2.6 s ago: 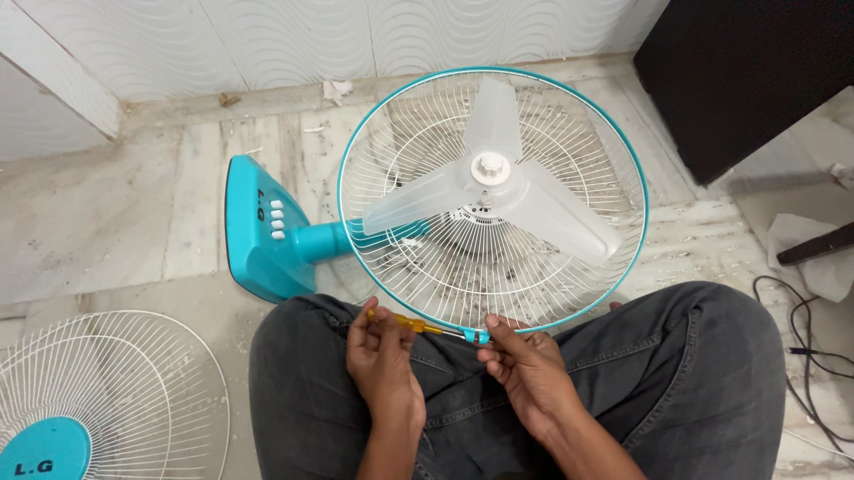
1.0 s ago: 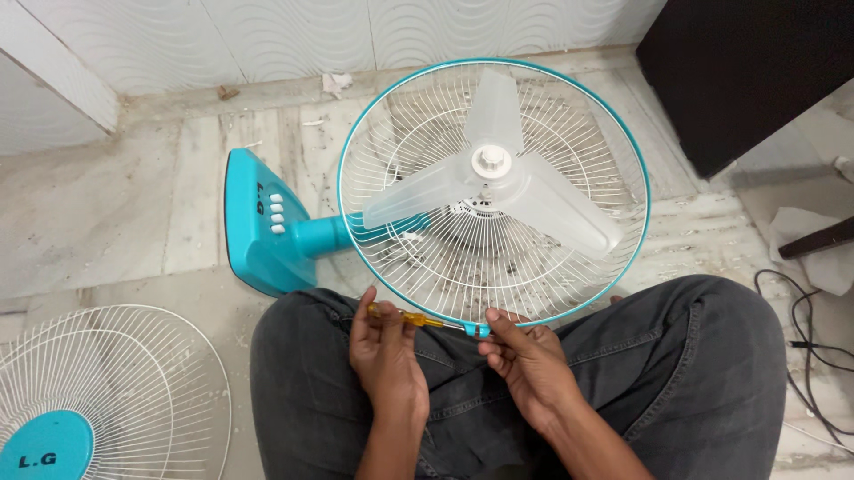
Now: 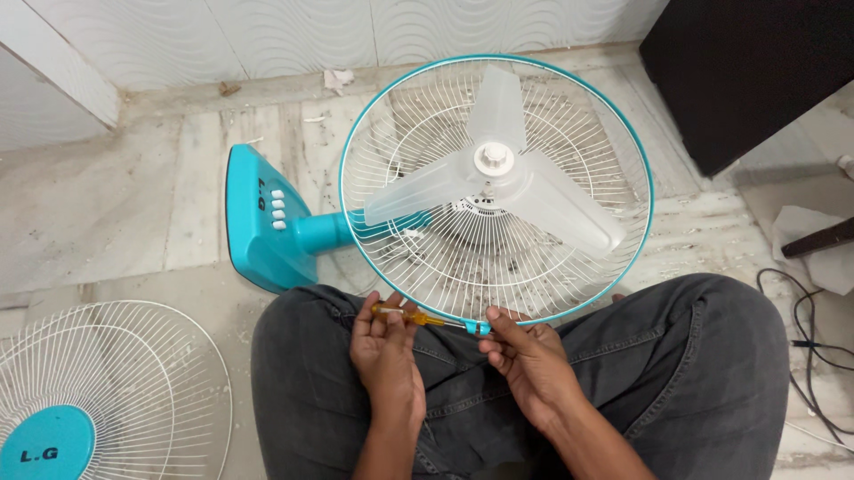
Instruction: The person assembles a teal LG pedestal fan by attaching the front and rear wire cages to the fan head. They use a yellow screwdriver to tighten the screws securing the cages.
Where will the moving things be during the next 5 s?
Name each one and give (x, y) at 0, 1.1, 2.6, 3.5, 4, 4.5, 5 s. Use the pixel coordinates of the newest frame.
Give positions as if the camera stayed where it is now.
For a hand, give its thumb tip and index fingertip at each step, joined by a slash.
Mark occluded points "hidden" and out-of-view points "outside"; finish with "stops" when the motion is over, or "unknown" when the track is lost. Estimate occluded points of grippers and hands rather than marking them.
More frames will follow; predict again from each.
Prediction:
left hand: (392, 313)/(379, 294) (393, 313)/(377, 297) (389, 305)/(373, 286) (393, 308)/(372, 296) (369, 311)/(380, 295) (392, 305)/(373, 293) (380, 307)/(377, 299)

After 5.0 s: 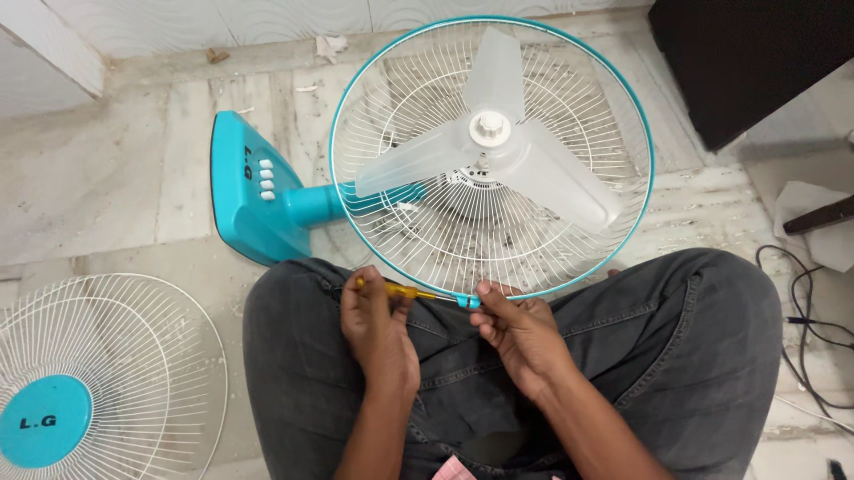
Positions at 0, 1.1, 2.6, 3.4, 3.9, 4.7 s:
yellow screwdriver: (408, 292) (411, 292) (409, 300) (338, 259) (346, 253) hidden
left hand: (373, 279)/(370, 272) (380, 287)/(370, 269) (392, 287)/(378, 270) (368, 237)/(348, 217) (376, 240)/(357, 225) (472, 299)/(482, 277)
right hand: (483, 287)/(477, 296) (487, 284)/(482, 290) (485, 283)/(481, 295) (502, 318)/(495, 316) (541, 274)/(554, 246) (522, 291)/(524, 279)

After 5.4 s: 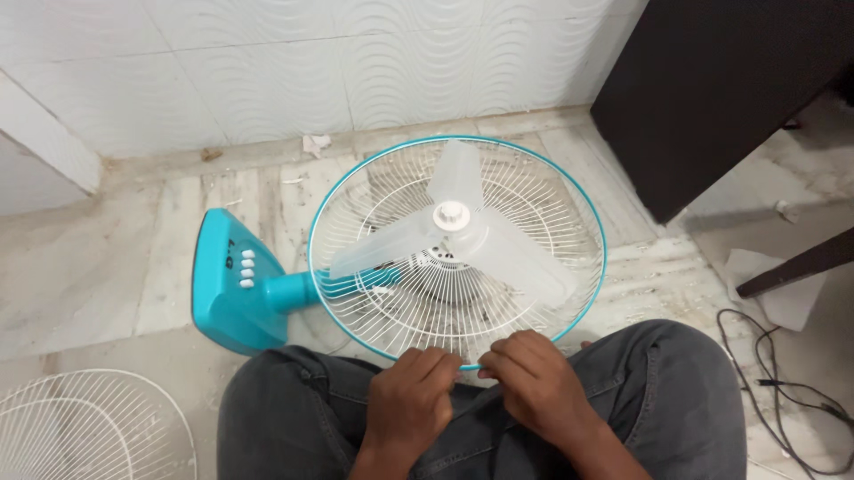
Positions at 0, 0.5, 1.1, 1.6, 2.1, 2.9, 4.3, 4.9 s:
yellow screwdriver: hidden (358, 401) (384, 378) stops
left hand: (441, 387)/(455, 366) (355, 369)/(358, 357) (352, 375)/(346, 362) (353, 372)/(346, 358) (356, 369)/(348, 357) (358, 368)/(349, 357) (363, 366)/(349, 353) (364, 359)/(354, 370)
right hand: (491, 379)/(486, 362) (483, 375)/(488, 368) (494, 377)/(502, 367) stops

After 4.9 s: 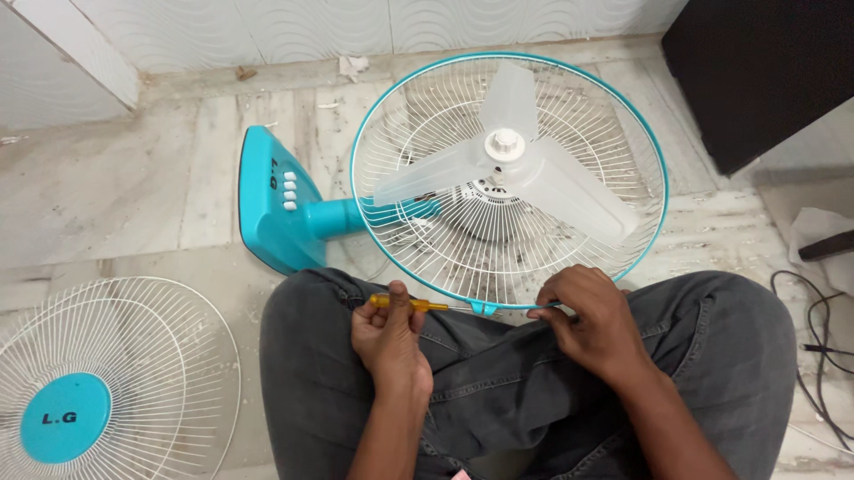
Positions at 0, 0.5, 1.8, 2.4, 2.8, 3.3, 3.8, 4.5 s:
left hand: (397, 285)/(385, 296) (393, 291)/(382, 272) (393, 286)/(389, 272) (400, 287)/(389, 284) (401, 279)/(395, 289) (386, 290)/(380, 268) (389, 281)/(385, 284) (382, 290)/(376, 271)

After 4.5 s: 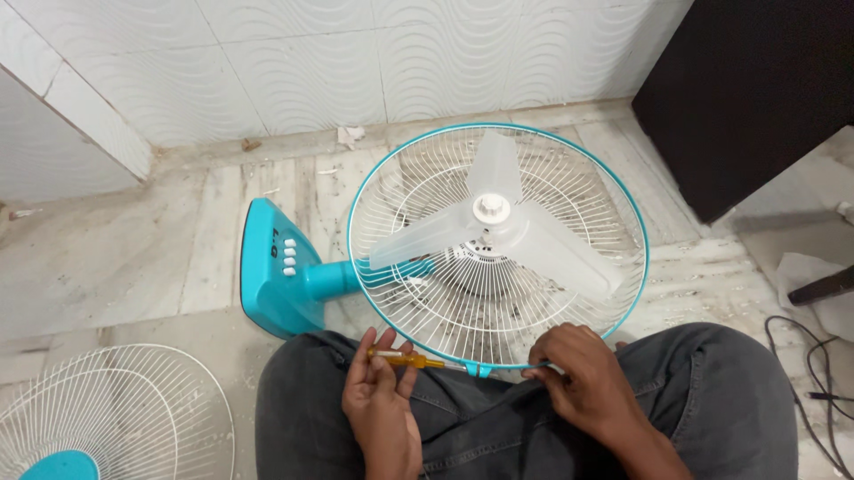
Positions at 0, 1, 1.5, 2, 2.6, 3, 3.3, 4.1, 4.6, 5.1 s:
yellow screwdriver: (418, 361) (457, 377) (482, 386) (483, 385) (488, 395) (494, 395) (569, 389) (583, 353) (548, 337) (537, 332)
left hand: (379, 355)/(374, 334) (373, 346)/(375, 332) (498, 391)/(499, 375) (494, 384)/(503, 363) (493, 396)/(500, 369) (505, 390)/(506, 374) (573, 400)/(578, 357) (571, 364)/(590, 329) (569, 370)/(579, 335) (535, 366)/(559, 318)
right hand: (530, 372)/(538, 363) (525, 374)/(530, 363) (530, 381)/(519, 361) (535, 382)/(519, 362) (528, 387)/(524, 368) (547, 347)/(584, 306) (625, 307)/(628, 293) (604, 322)/(608, 316) (575, 371)/(570, 362) (521, 377)/(514, 385)

